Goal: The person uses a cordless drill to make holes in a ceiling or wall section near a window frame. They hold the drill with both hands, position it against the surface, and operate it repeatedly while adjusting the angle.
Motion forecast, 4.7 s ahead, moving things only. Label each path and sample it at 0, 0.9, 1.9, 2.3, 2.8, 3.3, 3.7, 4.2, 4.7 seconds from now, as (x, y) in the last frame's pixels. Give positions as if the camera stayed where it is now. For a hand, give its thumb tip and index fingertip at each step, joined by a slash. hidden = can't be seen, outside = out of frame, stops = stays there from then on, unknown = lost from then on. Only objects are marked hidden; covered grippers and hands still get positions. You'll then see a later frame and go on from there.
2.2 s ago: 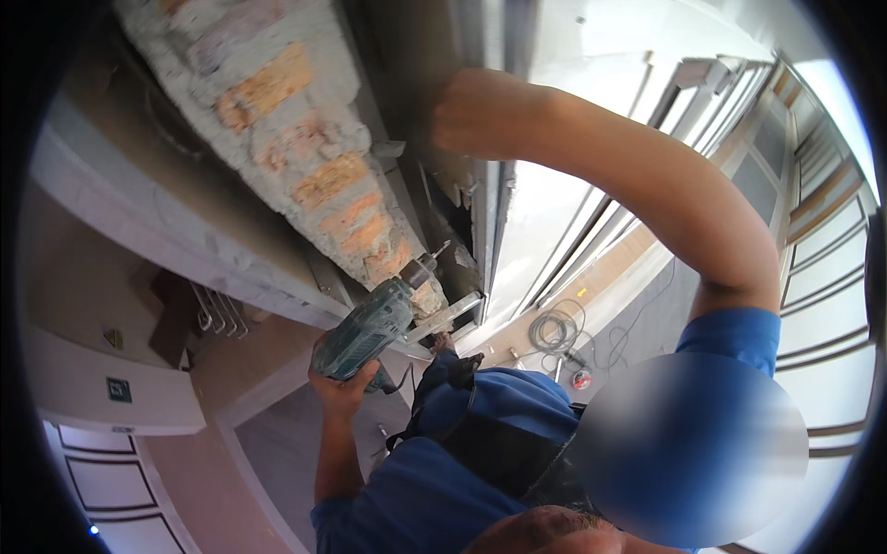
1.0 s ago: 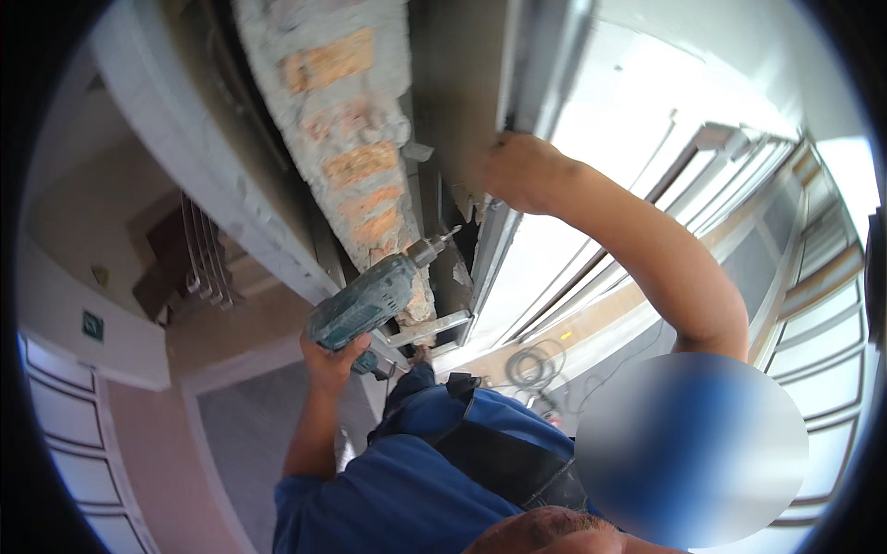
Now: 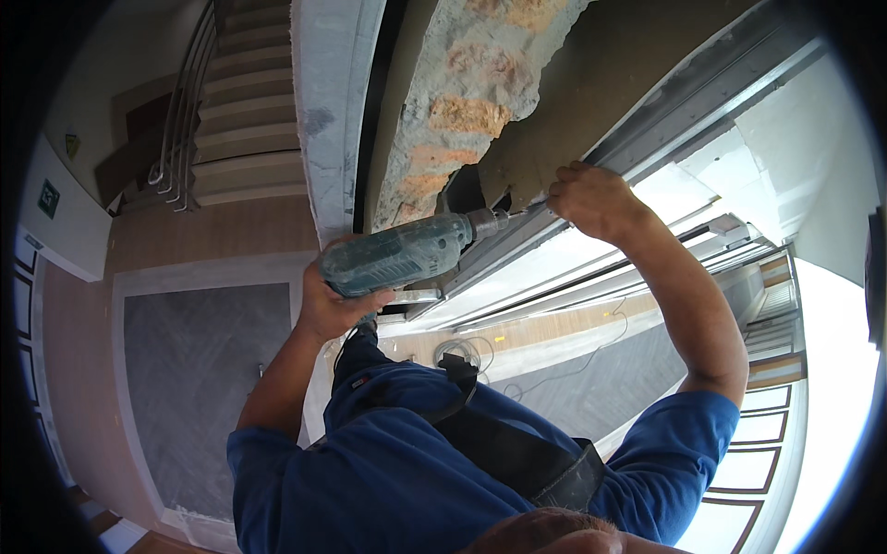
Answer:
teal electric drill: (399, 258) (399, 258) (411, 263) (417, 256) (421, 251) (426, 254) (427, 261) (431, 260) (448, 264)
left hand: (388, 297)/(371, 243) (387, 297)/(369, 247) (400, 301)/(385, 256) (406, 295)/(392, 249) (411, 291)/(395, 247) (416, 294)/(398, 247) (418, 303)/(401, 251) (424, 301)/(402, 250) (442, 321)/(419, 232)
right hand: (568, 203)/(567, 210) (568, 211)/(574, 212) (590, 222)/(590, 201) (652, 203)/(635, 134) (658, 181)/(673, 127) (679, 144)/(688, 109) (680, 144)/(690, 111) (679, 133)/(691, 101) (683, 139)/(692, 106)

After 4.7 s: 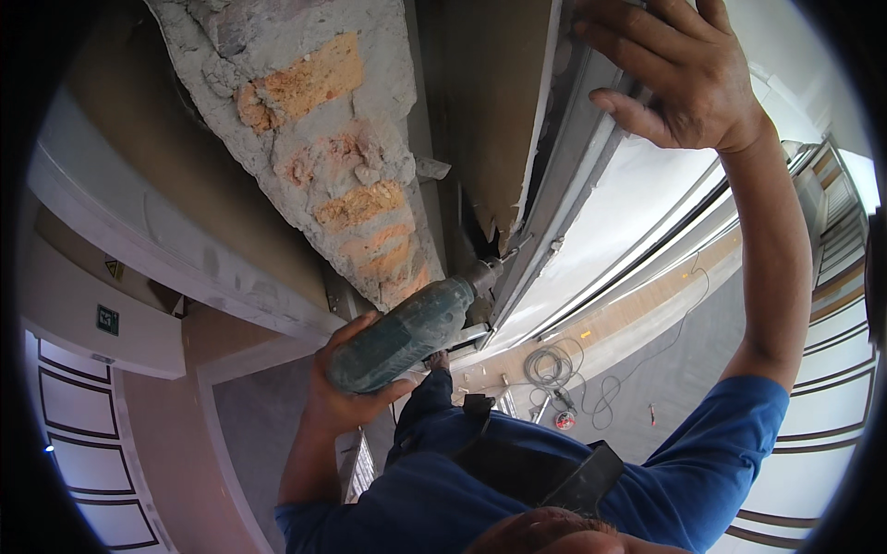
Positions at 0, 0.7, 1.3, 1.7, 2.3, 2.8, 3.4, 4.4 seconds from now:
teal electric drill: (405, 334) (413, 330) (408, 326) (407, 327) (416, 342) (417, 346) (417, 352) (427, 356)
left hand: (412, 390)/(368, 313) (423, 383)/(379, 306) (412, 376)/(377, 307) (409, 375)/(376, 309) (422, 392)/(382, 330) (426, 398)/(382, 334) (430, 405)/(383, 340) (445, 407)/(396, 348)
right hand: (591, 85)/(594, 27) (568, 72)/outside (642, 86)/outside (639, 52)/outside unknown

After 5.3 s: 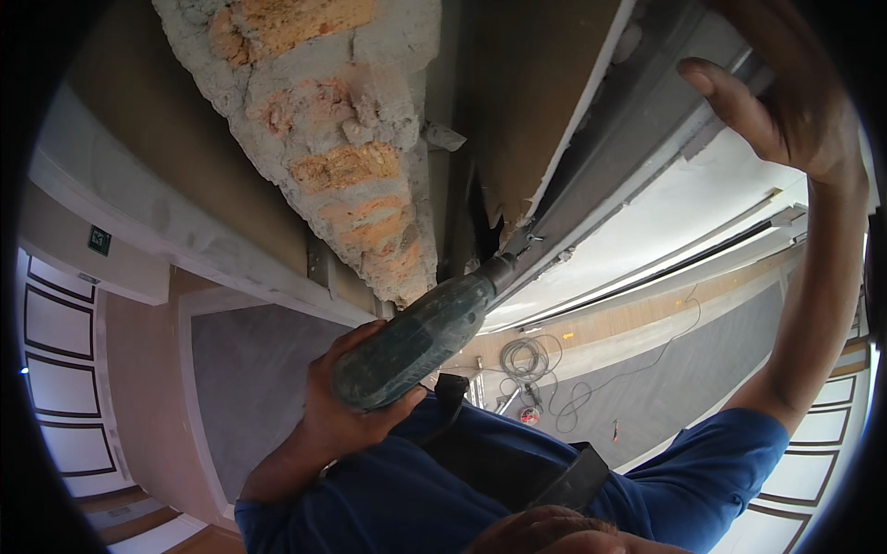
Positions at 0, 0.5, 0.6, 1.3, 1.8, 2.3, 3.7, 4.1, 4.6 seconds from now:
teal electric drill: (413, 341) (380, 338) (375, 341) (348, 338) (349, 347) (357, 320) (373, 294) stops
left hand: (422, 400)/(382, 324) (386, 398)/(346, 326) (381, 397)/(347, 328) (346, 396)/(327, 322) (347, 403)/(323, 329) (350, 377)/(331, 302) (360, 346)/(344, 264) (355, 345)/(334, 254) (358, 343)/(341, 253)
right hand: (800, 127)/(801, 96) (750, 64)/(743, 9) (711, 33)/outside (547, 249)/(564, 229) (547, 245)/(556, 225) (522, 278)/(524, 272) (431, 327)/(451, 278) (505, 265)/(538, 244) (517, 257)/(546, 239)

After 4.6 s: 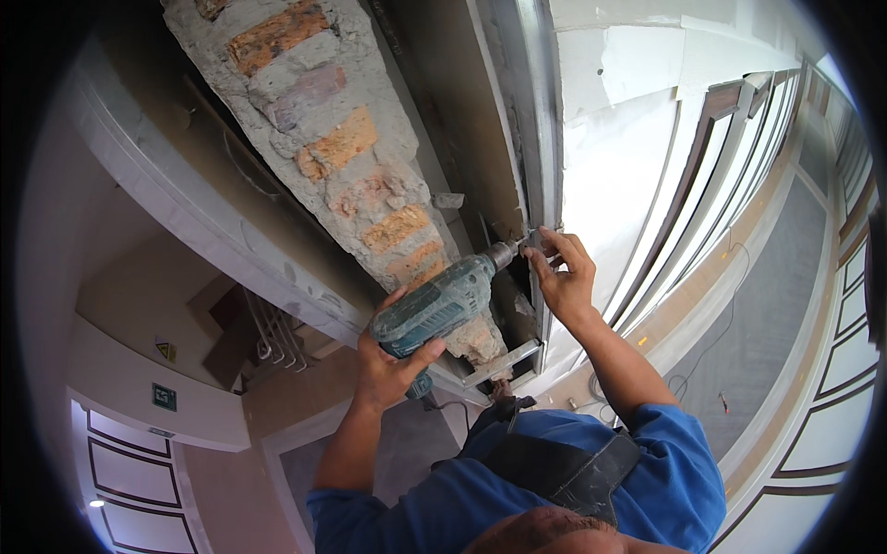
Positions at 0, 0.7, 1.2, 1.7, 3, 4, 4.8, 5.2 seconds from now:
teal electric drill: (435, 306) (431, 303) (432, 297) (446, 253) (426, 278) (444, 309) (459, 316) (476, 326)
left hand: (439, 344)/(408, 291) (434, 341)/(399, 286) (433, 334)/(399, 277) (446, 297)/(416, 216) (432, 322)/(403, 244) (453, 350)/(416, 292) (466, 359)/(428, 305) (482, 370)/(445, 312)

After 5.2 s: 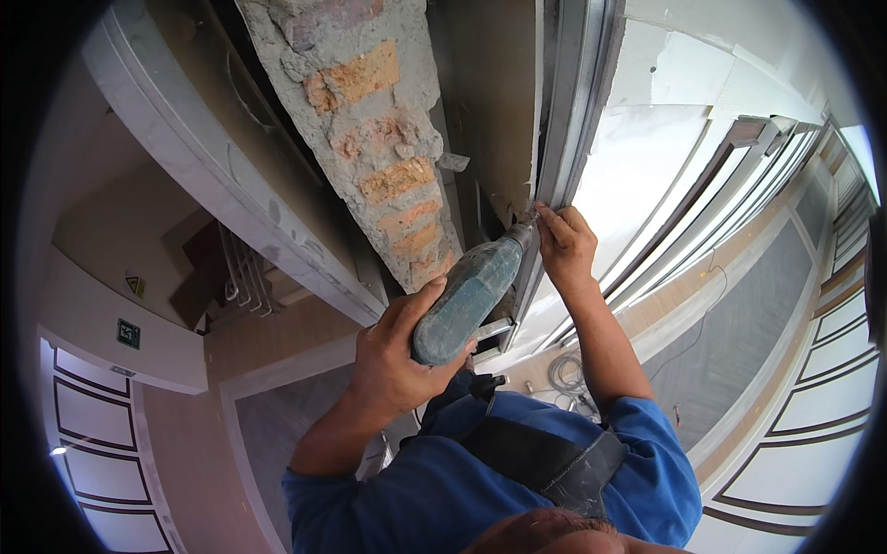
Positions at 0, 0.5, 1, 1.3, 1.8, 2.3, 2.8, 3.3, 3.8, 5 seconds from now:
teal electric drill: (468, 299) (470, 303) (459, 307) (440, 295) (422, 282) (425, 280) (424, 286) (415, 281) stops
left hand: (467, 346)/(439, 279) (467, 350)/(438, 287) (464, 350)/(426, 299) (446, 335)/(411, 286) (424, 312)/(405, 272) (421, 305)/(412, 281) (399, 314)/(405, 291) (375, 292)/(405, 289) (378, 298)/(404, 294) (396, 306)/(401, 302)
right hand: (541, 220)/(539, 204) (541, 221)/(538, 203) (541, 219)/(538, 203) (541, 219)/(541, 202) (572, 192)/(554, 179) (644, 37)/outside (630, 34)/outside (626, 37)/outside (618, 48)/(638, 1) (578, 119)/(567, 33)

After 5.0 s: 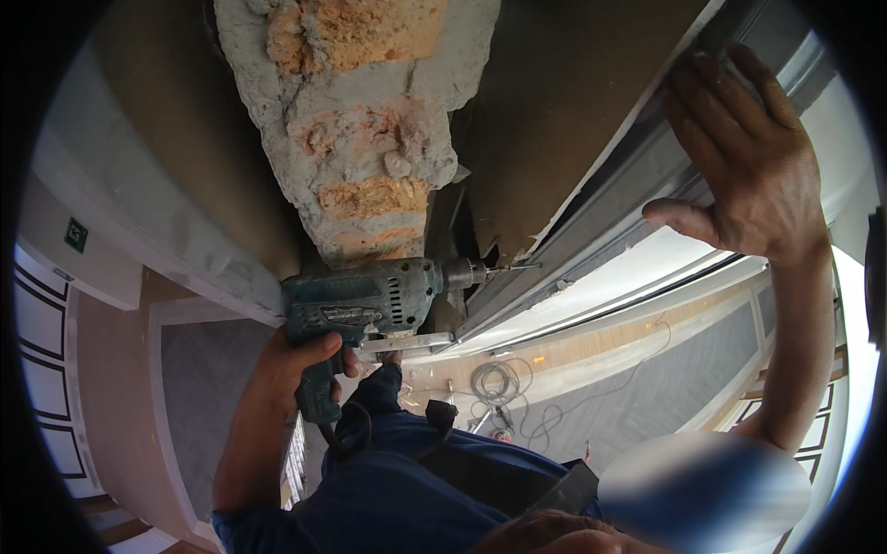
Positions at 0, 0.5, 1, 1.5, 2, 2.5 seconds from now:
right hand: (646, 209)/(679, 94) (649, 196)/(670, 102) (670, 202)/(684, 109) (680, 204)/(700, 120) (690, 196)/(713, 119) (624, 196)/(636, 83)

